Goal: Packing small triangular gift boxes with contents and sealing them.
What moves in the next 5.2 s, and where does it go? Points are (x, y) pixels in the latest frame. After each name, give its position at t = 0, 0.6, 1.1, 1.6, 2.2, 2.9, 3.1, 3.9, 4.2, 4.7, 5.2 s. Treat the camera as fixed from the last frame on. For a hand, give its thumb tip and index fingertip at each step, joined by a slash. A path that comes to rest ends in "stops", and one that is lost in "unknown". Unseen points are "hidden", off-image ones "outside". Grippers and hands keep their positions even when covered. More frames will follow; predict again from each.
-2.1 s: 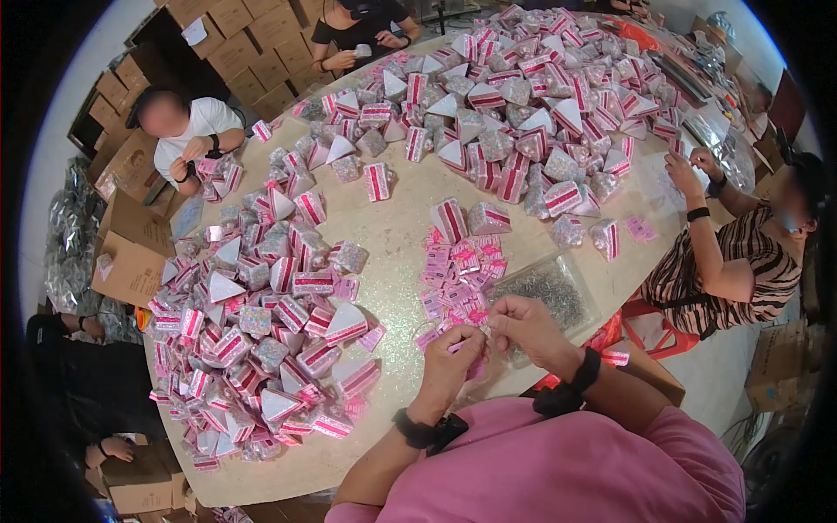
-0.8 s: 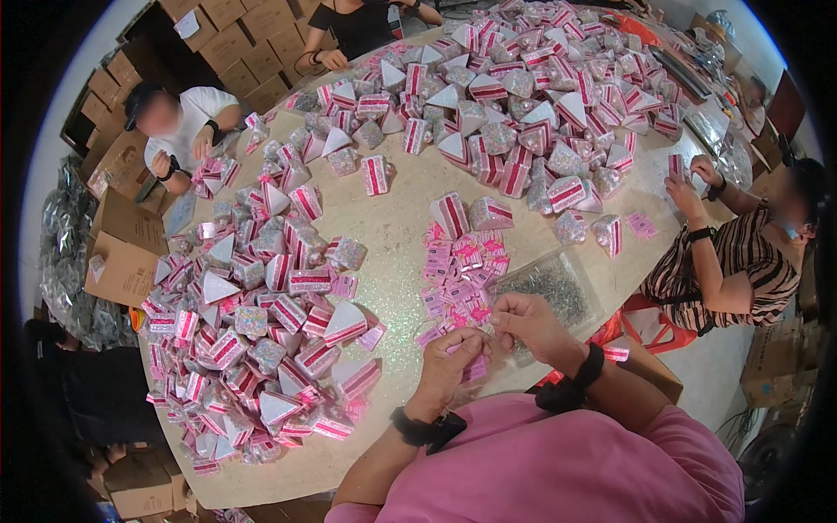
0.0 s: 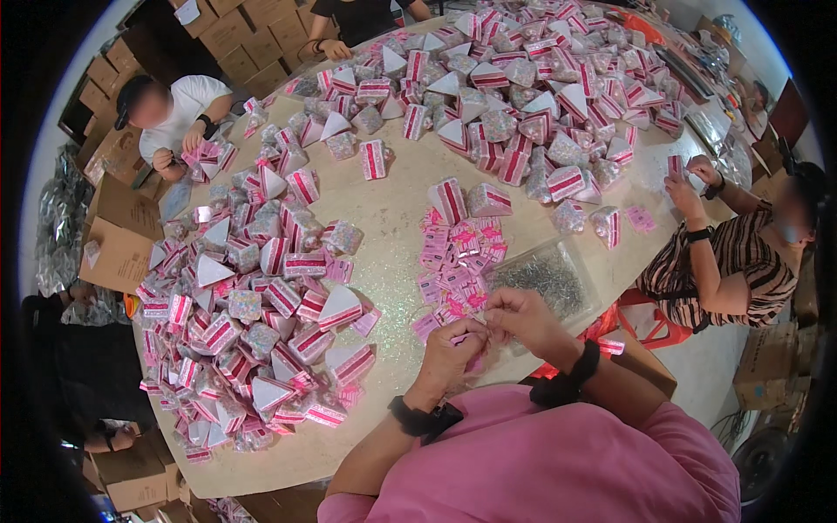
small pink paper tag: (468, 352) (477, 359) (468, 359) (425, 329) (425, 328) (427, 332) (432, 340) (444, 337) (449, 343) hidden hidden
left hand: (482, 336)/(487, 336) (494, 349)/(498, 352) (484, 349)/(488, 350) (392, 306)/(415, 294) (427, 330)/(416, 311) (443, 333)/(439, 309) (449, 350)/(457, 309) (456, 345)/(457, 324) (461, 354)/(449, 331) (456, 349)/(448, 351) (449, 337)/(449, 355)
right hand: (485, 316)/(488, 320) (542, 288)/(542, 282) (495, 334)/(494, 333) (466, 327)/(466, 324) (462, 311)/(461, 307) (448, 331)/(450, 336) (450, 342)/(455, 348) (460, 337)/(462, 346) (462, 333)/(465, 342) (459, 352)/(454, 345) (459, 343)/(456, 336)

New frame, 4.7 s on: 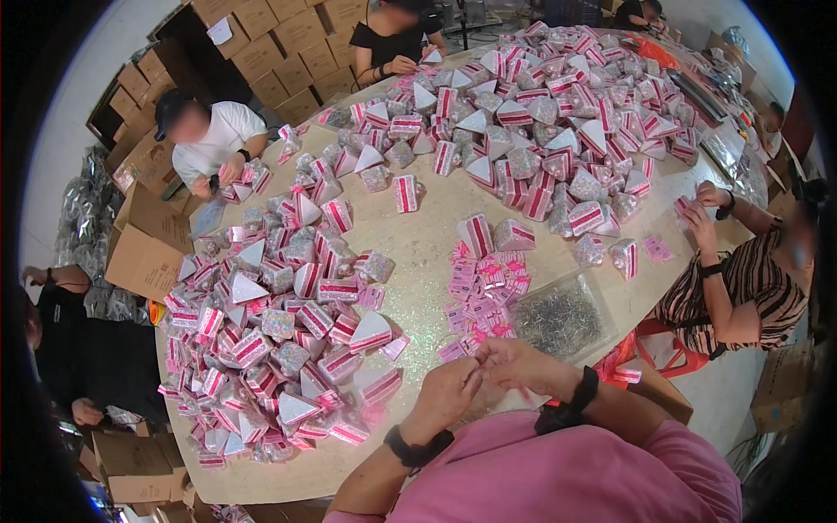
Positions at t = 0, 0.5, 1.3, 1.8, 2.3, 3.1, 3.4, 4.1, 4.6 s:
pink-striped triangular gift box: (407, 194) (407, 194) (407, 194) (412, 186) (413, 229) (372, 339) (374, 338) (386, 333) (392, 335)
left hand: (480, 374)/(472, 375) (474, 362)/(473, 378) (330, 140)/(328, 152) (428, 200)/(395, 178) (433, 250)/(392, 224) (415, 359)/(345, 324) (425, 359)/(346, 324) (432, 356)/(352, 322) (441, 353)/(361, 324)
right hand: (483, 376)/(479, 370) (484, 367)/(480, 361) (585, 297)/(580, 296) (606, 302)/(601, 298) (545, 283)/(541, 281) (423, 358)/(416, 351) (427, 354)/(423, 347) (435, 352)/(440, 345) (439, 349)/(445, 340)

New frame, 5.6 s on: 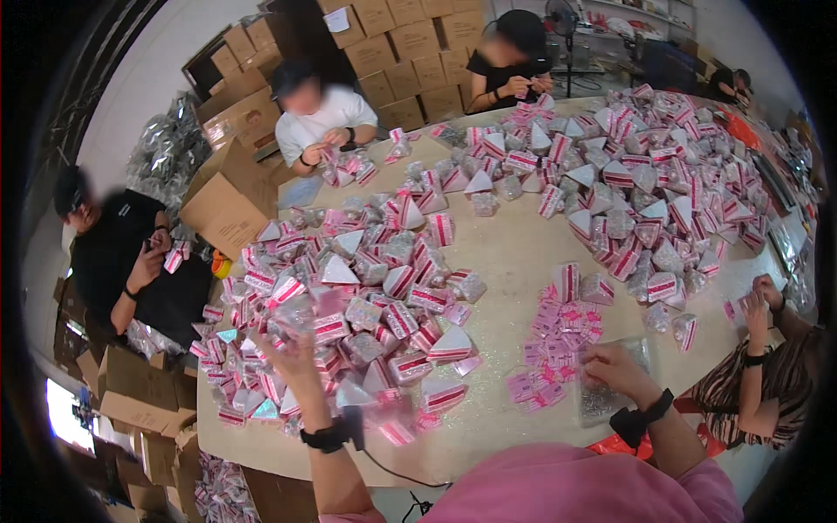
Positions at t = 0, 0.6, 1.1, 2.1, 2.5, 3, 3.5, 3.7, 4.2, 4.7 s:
small pink paper tag: hidden hidden (532, 393) (569, 396) (556, 391) hidden hidden hidden hidden hidden
small pink paper tag: hidden hidden hidden hidden hidden hidden (536, 325) (530, 335) (536, 346) (527, 328)
left hand: (305, 334)/(262, 330) (517, 396)/(514, 372) (526, 407)/(528, 384) (579, 402)/(568, 401) (553, 388)/(546, 389) (544, 329)/(529, 315) (540, 337)/(523, 310) (542, 340)/(530, 318) (522, 332)/(539, 326) (529, 324)/(533, 328)
right hand: (587, 368)/(584, 370) (605, 396)/(605, 385) (610, 385)/(610, 384) (581, 394)/(579, 395) (622, 375)/(620, 378) (630, 395)/(630, 401) (624, 395)/(624, 400) (613, 381)/(612, 385) (588, 374)/(586, 376) (592, 376)/(592, 378)

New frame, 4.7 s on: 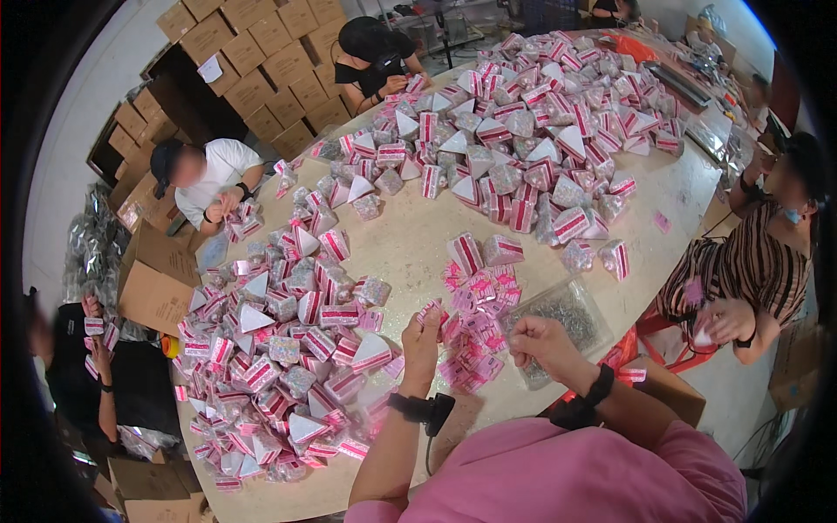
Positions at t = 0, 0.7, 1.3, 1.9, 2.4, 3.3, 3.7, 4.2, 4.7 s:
small pink paper tag: (433, 314) (434, 333) (434, 330) (416, 328) (411, 329) (422, 336) (455, 320) (446, 350) (434, 363)
left hand: (432, 309)/(442, 311) (405, 321)/(428, 311) (420, 323)/(435, 319) (410, 325)/(417, 313) (393, 328)/(410, 313) (404, 335)/(421, 321) (413, 342)/(415, 339) (432, 343)/(431, 344) (445, 369)/(444, 335)
right hand: (512, 341)/(514, 344) (461, 354)/(463, 353) (459, 335)/(461, 332) (458, 342)/(459, 340) (460, 351)/(462, 349) (456, 321)/(455, 322) (459, 314)/(455, 314) (448, 333)/(447, 336) (450, 355)/(451, 360)

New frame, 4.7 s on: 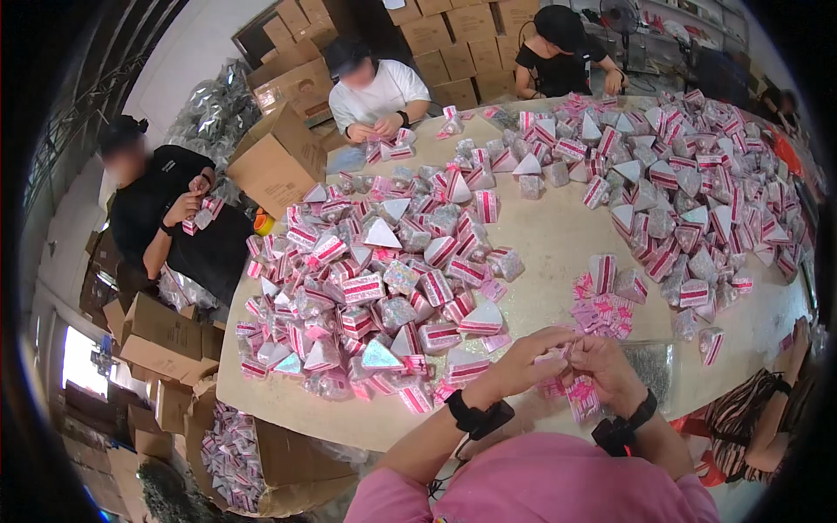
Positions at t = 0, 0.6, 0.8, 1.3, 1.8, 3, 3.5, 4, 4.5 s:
pink-striped triangular gift box: (602, 273) (602, 273) (602, 273) (602, 273) (599, 275) (529, 319) stops
left hand: (565, 366)/(575, 335) (554, 357)/(549, 361) (555, 352)/(554, 361) (578, 279)/(573, 283) (616, 272)/(601, 258) (531, 337)/(503, 291) (532, 342)/(518, 302) (536, 343)/(518, 305) (541, 340)/(516, 306)
right hand: (572, 355)/(569, 360) (556, 370)/(553, 363) (561, 366)/(563, 363) (609, 365)/(609, 363) (634, 396)/(631, 394) (565, 342)/(560, 329) (564, 344)/(558, 335) (561, 338)/(558, 334) (564, 331)/(560, 328)

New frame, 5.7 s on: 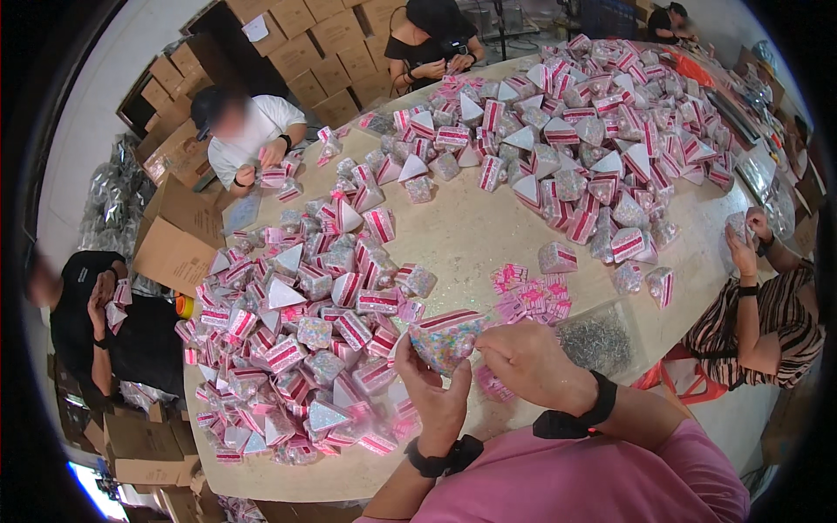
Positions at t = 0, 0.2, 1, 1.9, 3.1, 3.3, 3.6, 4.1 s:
left hand: (467, 363)/(408, 331) (466, 363)/(414, 331) (445, 359)/(433, 342) (448, 361)/(436, 343) (464, 366)/(450, 334) (473, 368)/(455, 335) (473, 369)/(457, 336) (470, 362)/(441, 330)
right hand: (489, 350)/(486, 347) (487, 349)/(486, 347) (487, 357)/(489, 358) stops

